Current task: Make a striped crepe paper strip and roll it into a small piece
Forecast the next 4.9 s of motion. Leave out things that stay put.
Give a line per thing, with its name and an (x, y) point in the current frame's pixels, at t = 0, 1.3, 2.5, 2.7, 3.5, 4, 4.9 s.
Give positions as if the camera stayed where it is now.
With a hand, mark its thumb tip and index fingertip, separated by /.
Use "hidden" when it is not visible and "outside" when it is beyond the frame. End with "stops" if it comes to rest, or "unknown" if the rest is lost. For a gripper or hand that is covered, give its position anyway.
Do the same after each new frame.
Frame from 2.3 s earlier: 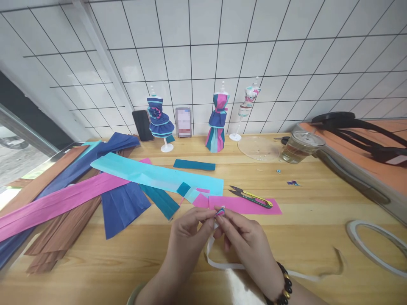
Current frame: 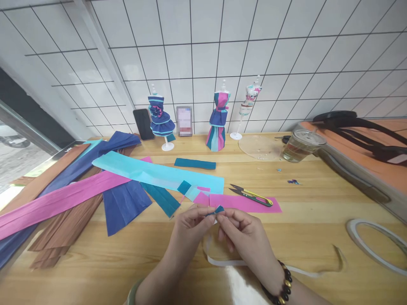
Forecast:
left hand: (215, 217)/(219, 211) (211, 221)/(218, 214) (209, 217)/(218, 218) (211, 217)/(218, 219) (207, 215)/(216, 219) (208, 214)/(214, 216) (212, 217)/(217, 219)
right hand: (217, 213)/(215, 222) (220, 212)/(222, 227) (219, 216)/(217, 225) (219, 216)/(218, 224) (219, 216)/(216, 229) (217, 216)/(215, 230) (218, 215)/(213, 222)

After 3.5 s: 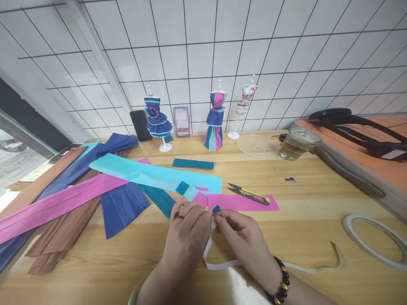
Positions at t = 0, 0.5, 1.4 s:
right hand: (217, 216)/(214, 229) (215, 216)/(213, 230) (216, 214)/(211, 222)

